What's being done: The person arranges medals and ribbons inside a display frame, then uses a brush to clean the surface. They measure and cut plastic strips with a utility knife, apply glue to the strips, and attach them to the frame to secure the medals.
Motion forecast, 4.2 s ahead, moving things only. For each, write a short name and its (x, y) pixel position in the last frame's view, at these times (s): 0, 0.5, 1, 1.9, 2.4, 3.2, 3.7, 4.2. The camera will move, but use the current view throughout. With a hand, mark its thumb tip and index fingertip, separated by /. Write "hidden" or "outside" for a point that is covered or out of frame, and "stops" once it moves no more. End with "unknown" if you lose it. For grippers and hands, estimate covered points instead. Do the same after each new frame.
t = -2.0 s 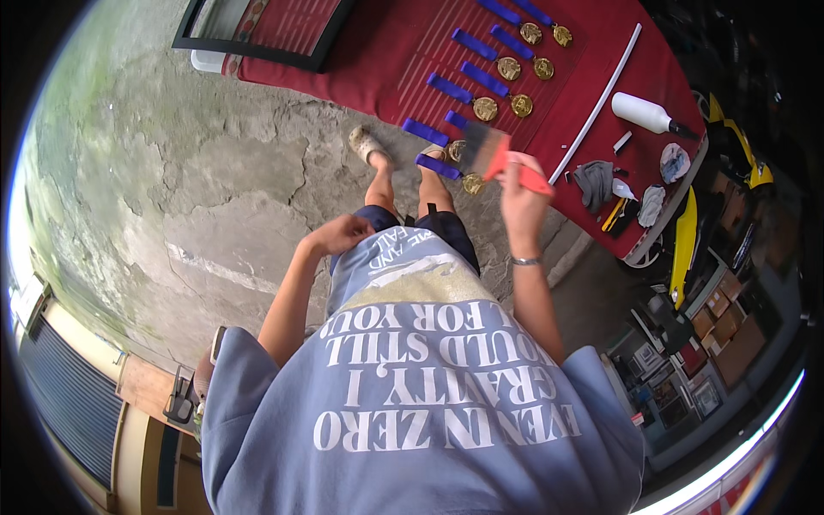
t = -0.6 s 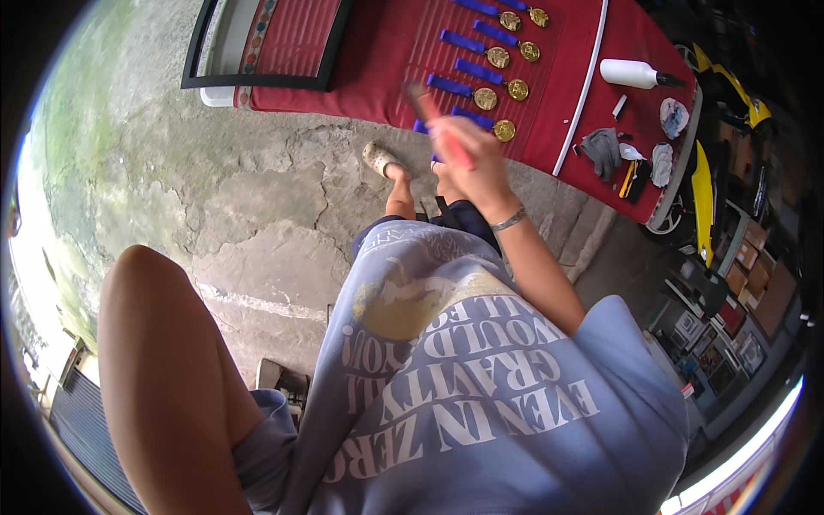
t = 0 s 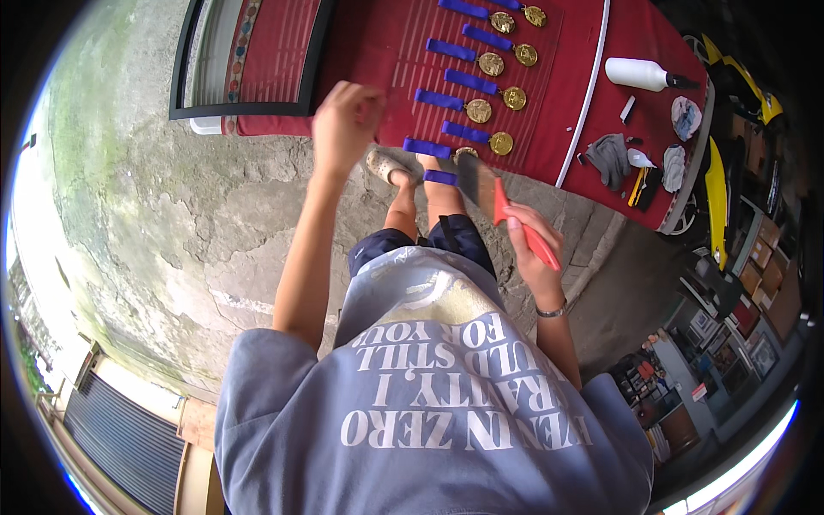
orange-handled paintbrush: (500, 202) (520, 188) (515, 154) (501, 137) (483, 134) (467, 143) (542, 139) (557, 132)
left hand: (383, 103)/(382, 95) (418, 105)/(419, 101) (360, 115)/(356, 113) (384, 106)/(383, 103) outside/(634, 510) unknown
right hand: (509, 219)/(506, 209) (536, 203)/(532, 194) (532, 164)/(525, 159) (510, 144)/(507, 140) (462, 148)/(464, 140) (465, 153)/(463, 147) (550, 141)/(546, 139) (563, 133)/(559, 131)

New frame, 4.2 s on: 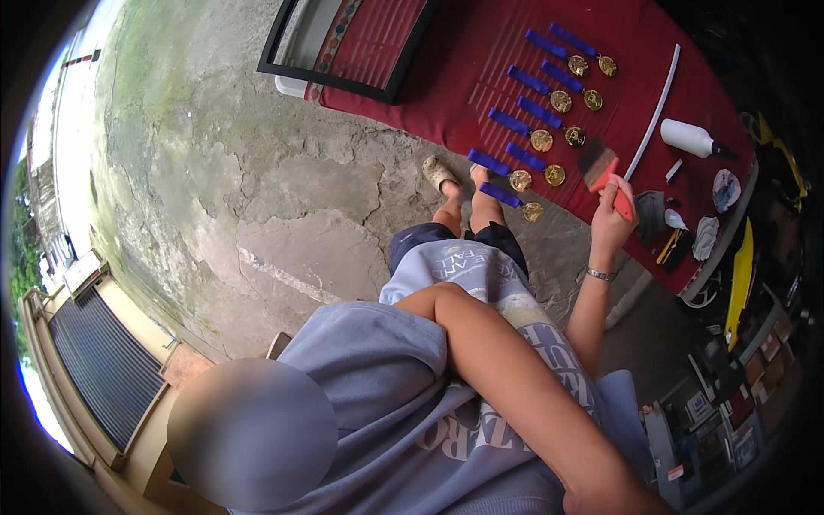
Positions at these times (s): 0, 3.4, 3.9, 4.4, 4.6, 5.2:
orange-handled paintbrush: (606, 175) (534, 54) (583, 68) (655, 120) (623, 84) (662, 109)
right hand: (612, 178)/(608, 175) (546, 47)/(541, 52) (582, 58)/(582, 61) (656, 113)/(655, 114) (617, 75)/(617, 79) (655, 97)/(654, 101)

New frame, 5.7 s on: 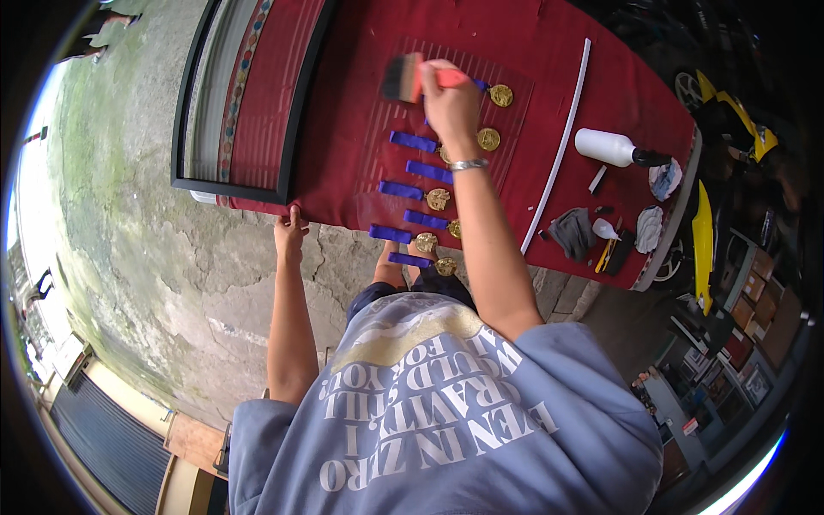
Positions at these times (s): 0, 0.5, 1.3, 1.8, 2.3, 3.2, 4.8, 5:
orange-handled paintbrush: (420, 77) (437, 70) (445, 41) (590, 85) (460, 62) (520, 126) (560, 175) (564, 217)
left hand: (295, 203)/(294, 211) (295, 203)/(298, 210) (296, 202)/(299, 209) (299, 204)/(301, 210) (299, 202)/(300, 210) (321, 292)/(329, 297) (319, 286)/(325, 294) (333, 267)/(337, 274)
right hand: (425, 63)/(427, 69) (432, 66)/(439, 69) (456, 27)/(450, 32) (580, 78)/(583, 79) (475, 49)/(471, 48) (542, 117)/(538, 116) (562, 161)/(557, 162) (586, 217)/(578, 214)

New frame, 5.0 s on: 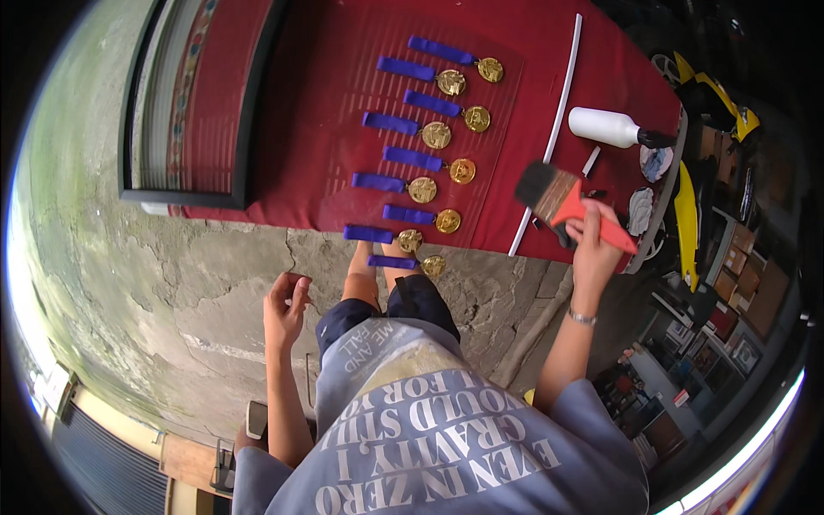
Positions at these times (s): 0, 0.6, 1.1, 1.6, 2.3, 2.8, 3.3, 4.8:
orange-handled paintbrush: (568, 205) (548, 206) (538, 141) (440, 124) (394, 181) (374, 176) (328, 303) (469, 250)
left hand: (304, 277)/(308, 284) (397, 143)/(399, 135) (358, 329)/(354, 342) (300, 315)/(310, 321) (308, 290)/(318, 292) (328, 273)/(343, 271) (324, 268)/(345, 259) (320, 198)/(315, 196)
right hand: (593, 204)/(583, 201) (584, 220)/(574, 215) (547, 147)/(546, 140) (479, 119)/(470, 119) (429, 173)/(422, 171) (392, 198)/(382, 182) (342, 310)/(341, 301) (496, 258)/(486, 247)

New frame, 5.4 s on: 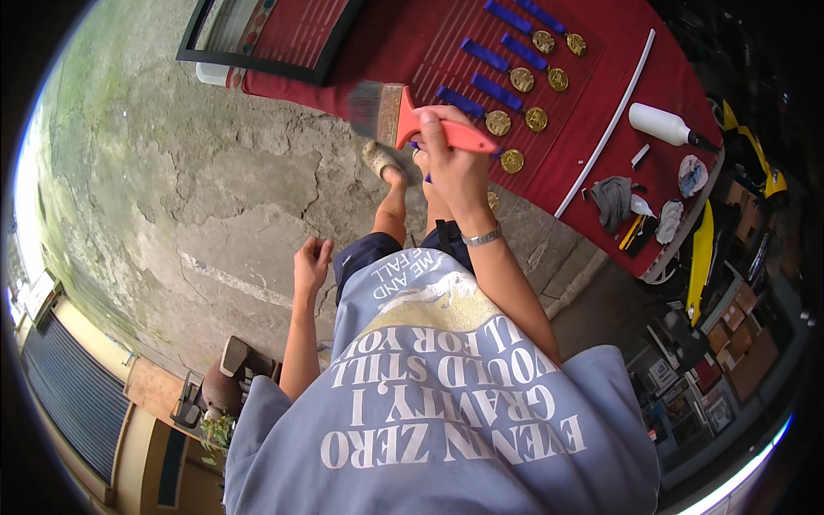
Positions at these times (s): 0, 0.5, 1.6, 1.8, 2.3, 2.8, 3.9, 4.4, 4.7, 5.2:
orange-handled paintbrush: (407, 117) (557, 203) (447, 205) (550, 275) (553, 242) (653, 256) (658, 247) (662, 245) (667, 239) (673, 177)
left hand: (327, 238)/(325, 252) outside (216, 440)/(286, 436) (305, 211)/(328, 228) (386, 208)/(408, 211) (370, 219)/(404, 200) (343, 274)/(394, 240) (347, 251)/(396, 227) (366, 224)/(404, 206) (388, 201)/(413, 186)
right hand: (430, 120)/(427, 122) (552, 195)/(553, 196) (466, 223)/(463, 217) (549, 279)/(549, 274) (583, 255)/(572, 249) (670, 286)/(660, 267) (674, 281)/(664, 258) (673, 279)/(663, 259) (675, 261)/(670, 254) (676, 196)/(673, 187)

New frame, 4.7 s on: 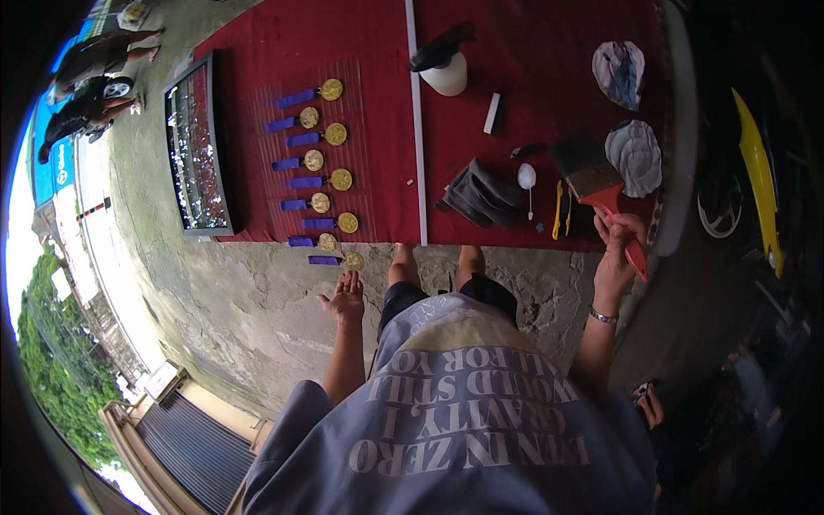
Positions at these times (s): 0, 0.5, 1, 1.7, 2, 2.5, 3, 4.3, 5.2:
orange-handled paintbrush: (601, 196) (614, 94) (608, 103) (580, 118) stops
black display frame with glass: (198, 147) (198, 147) (198, 147) (198, 147) (198, 147) (204, 147) (182, 162) (294, 182) (299, 183)
left hand: (312, 293)/(342, 272) (333, 271)/(356, 251) (332, 271)/(356, 251) (235, 287)/(248, 281) (189, 245)/(198, 241) (193, 181)/(206, 185) (177, 198)/(190, 205) (267, 229)/(280, 240) (274, 232)/(285, 239)
right hand: (620, 226)/(617, 216) (620, 118)/(619, 107) (658, 151)/(658, 153) (248, 224)/(255, 218) (242, 190)/(257, 184) (253, 168)/(282, 173) (244, 181)/(258, 198) (399, 231)/(404, 241) (399, 232)/(409, 234)

